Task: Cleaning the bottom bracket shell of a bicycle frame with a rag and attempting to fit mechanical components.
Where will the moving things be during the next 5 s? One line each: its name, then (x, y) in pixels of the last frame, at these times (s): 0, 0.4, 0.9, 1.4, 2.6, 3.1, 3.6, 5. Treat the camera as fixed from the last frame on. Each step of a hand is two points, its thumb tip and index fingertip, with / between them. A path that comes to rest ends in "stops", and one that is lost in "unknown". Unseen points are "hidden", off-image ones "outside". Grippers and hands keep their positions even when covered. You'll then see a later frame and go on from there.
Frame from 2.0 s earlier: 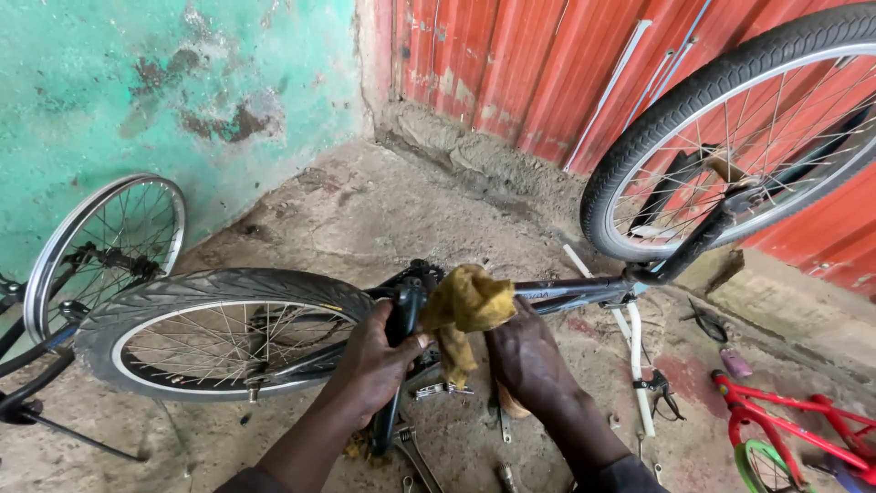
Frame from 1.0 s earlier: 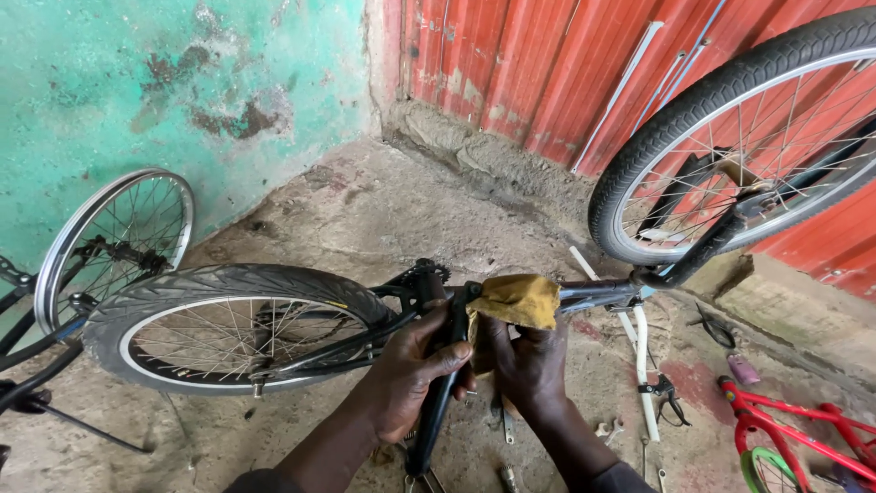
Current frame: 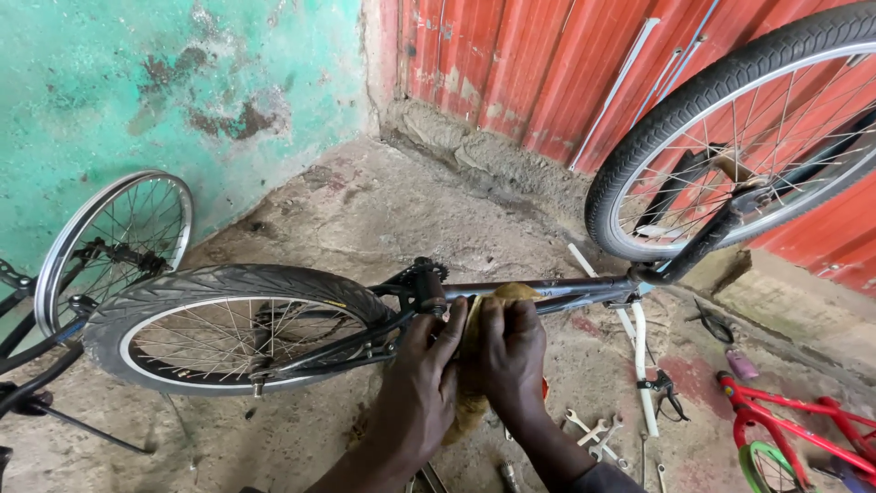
dirty yellow rag: (479, 329) (484, 343) (462, 361) (462, 357) (404, 387) (460, 312) (458, 402) (477, 346)
black crank arm: (438, 336) (395, 353) (405, 322) (394, 317) (377, 314) (459, 374) (385, 345) (413, 362)
left hand: (453, 370)/(462, 296) (438, 329)/(423, 313) (445, 318)/(439, 323) (431, 314)/(428, 318) (415, 314)/(407, 319) (475, 389)/(480, 322) (336, 272)/(377, 287) (374, 290)/(426, 304)
right hand: (485, 306)/(479, 310) (533, 303)/(498, 299) (537, 304)/(458, 301) (496, 304)/(462, 318) (454, 336)/(447, 357) (407, 385)/(401, 401) (431, 401)/(433, 406) (429, 366)/(431, 359)

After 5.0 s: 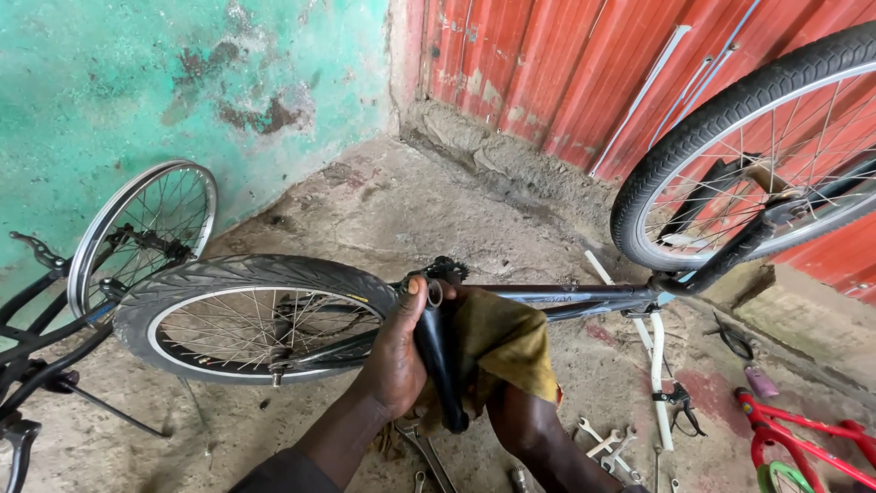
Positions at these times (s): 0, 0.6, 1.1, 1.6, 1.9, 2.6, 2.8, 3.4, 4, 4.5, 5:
dirty yellow rag: (500, 345) (482, 359) (474, 376) (486, 372) (488, 346) (517, 376) (517, 366) (492, 379) (446, 410) (433, 441) (512, 366)
black crank arm: (438, 356) (412, 412) (431, 321) (445, 318) (421, 387) (430, 392) (428, 337) (382, 307) (392, 310) (442, 371) (363, 307)
left hand: (405, 284)/(452, 300) (461, 309)/(448, 356) (465, 303)/(446, 340) (467, 302)/(463, 308) (436, 286)/(472, 333) (447, 307)/(474, 346) (475, 329)/(463, 309) (380, 258)/(388, 302) (404, 259)/(404, 308) (464, 348)/(445, 362) (329, 251)/(371, 306)
right hand: (451, 361)/(454, 355) (479, 348)/(471, 346) (461, 346)/(466, 347) (469, 338)/(469, 344) (476, 336)/(478, 325) (489, 342)/(473, 319) (492, 340)/(479, 323) (464, 346)/(460, 364) (435, 394)/(437, 398) (454, 375)/(446, 369) (500, 330)/(472, 310)

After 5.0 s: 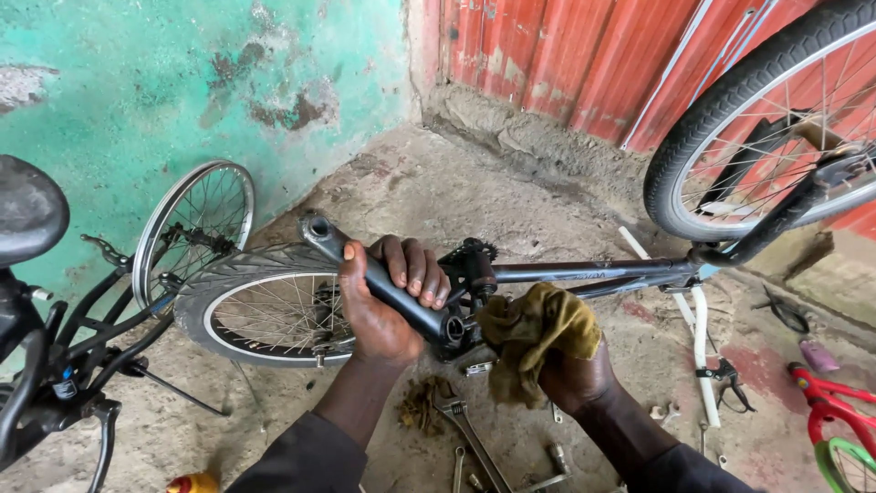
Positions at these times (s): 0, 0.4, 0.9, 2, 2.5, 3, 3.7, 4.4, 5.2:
dirty yellow rag: (534, 336) (469, 369) (459, 375) (470, 353) (468, 381) (472, 400) (464, 440) stops
black crank arm: (386, 288) (394, 282) (405, 287) (402, 279) (402, 277) (388, 286) (478, 265) (524, 297) (450, 333)
left hand: (349, 236)/(394, 286) (375, 239)/(402, 282) (395, 246)/(414, 285) (370, 234)/(402, 239) (375, 241)/(403, 251) (318, 240)/(372, 261) (439, 261)/(449, 241) (495, 304)/(500, 327) (401, 284)/(401, 290)
right hand: (523, 304)/(495, 287) (463, 348)/(468, 350) (453, 375)/(450, 367) (462, 346)/(467, 349) (464, 350)/(471, 357) (471, 393)/(471, 391) (547, 289)/(539, 264) (570, 269)/(584, 263) (489, 324)/(485, 323)

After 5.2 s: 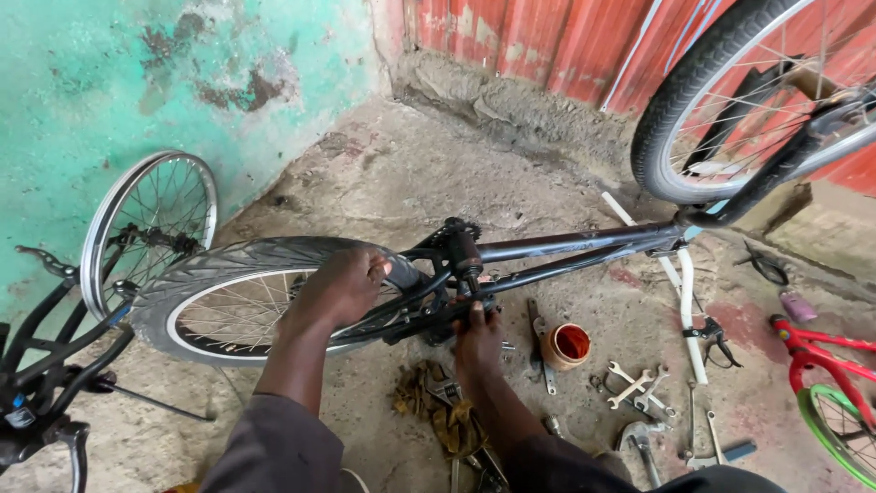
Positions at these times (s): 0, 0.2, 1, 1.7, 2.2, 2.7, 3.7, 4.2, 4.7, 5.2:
black crank arm: (438, 316) (436, 321) (442, 313) (441, 310) (440, 307) (450, 272) (534, 257) (525, 261) (536, 279) (537, 283)
black crank arm with chainring: (458, 227) (458, 227) (458, 227) (458, 227) (458, 227) (458, 227) (458, 227) (466, 222) (453, 221) (424, 227)
left hand: (380, 271)/(381, 277) (381, 265)/(383, 267) (403, 281)/(396, 280) (413, 287)/(402, 280) (428, 300)/(418, 297) (448, 261)/(450, 266) (443, 226)/(428, 204) (457, 212)/(445, 215) (438, 195)/(443, 235) (451, 194)/(439, 230)
right hand: (477, 304)/(473, 304) (480, 303)/(474, 301) (469, 300)/(475, 299) (472, 300)/(477, 301) (463, 320)/(458, 307) (435, 283)/(450, 249) (493, 258)/(499, 270) (487, 267)/(491, 280) (503, 275)/(496, 286) (505, 275)/(502, 287)

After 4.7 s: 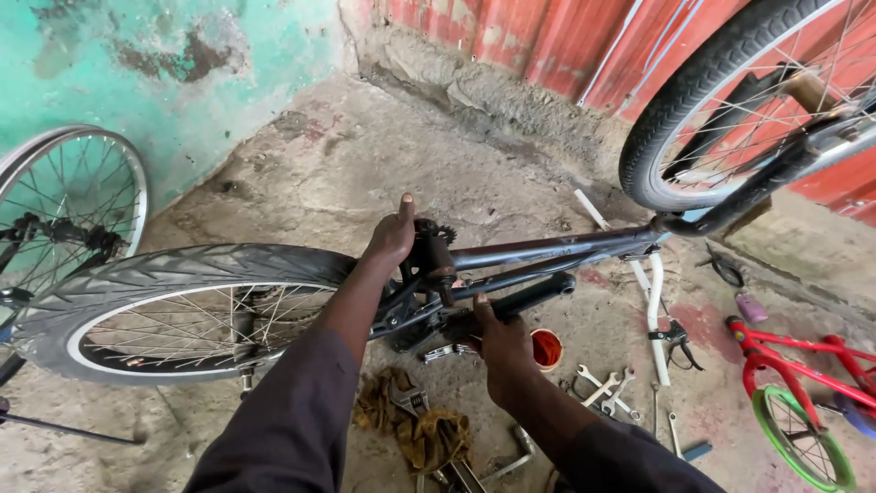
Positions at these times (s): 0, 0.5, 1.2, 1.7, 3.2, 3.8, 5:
black crank arm: (517, 301) (518, 304) (513, 305) (513, 305) (505, 306) (505, 288) (501, 291)
black crank arm with chainring: (424, 229) (391, 236) (384, 228) (383, 228) (383, 229) (381, 228) (377, 238)
left hand: (407, 197)/(411, 241) (422, 197)/(407, 236) (420, 224)/(392, 227) (416, 224)/(391, 224) (425, 225)/(394, 232) (444, 229)/(407, 222) (445, 230)/(408, 224)
right hand: (481, 298)/(472, 307) (483, 294)/(479, 307) (494, 289)/(477, 303) (497, 293)/(481, 307) (498, 289)/(479, 297) (486, 272)/(469, 286) (504, 265)/(498, 279)

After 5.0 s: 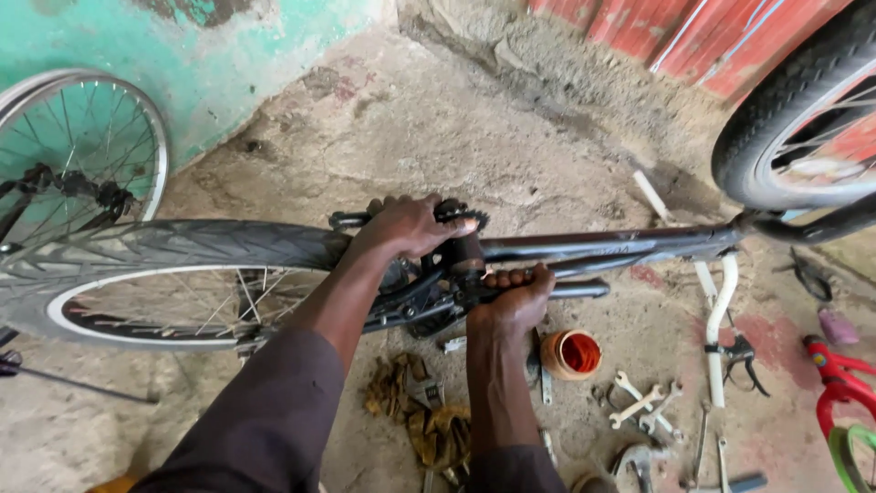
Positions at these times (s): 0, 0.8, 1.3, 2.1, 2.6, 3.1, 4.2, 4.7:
black crank arm: (537, 290) (542, 285) (542, 287) (540, 289) (542, 287) (531, 278) (512, 283) (512, 283)
black crank arm with chainring: (400, 219) (404, 211) (402, 216) (403, 214) (403, 214) (402, 203) (391, 198) (391, 198)
left hand: (480, 215)/(439, 203) (480, 214)/(440, 198) (478, 218)/(438, 198) (484, 219)/(441, 201) (484, 217)/(441, 200) (478, 211)/(439, 190) outside/(421, 487) (447, 492)/outside
right hand: (544, 261)/(535, 277) (552, 264)/(530, 276) (564, 261)/(542, 280) (545, 259)/(538, 279) (550, 259)/(540, 279) (556, 262)/(528, 272) (480, 353)/(475, 323) (475, 349)/(477, 335)

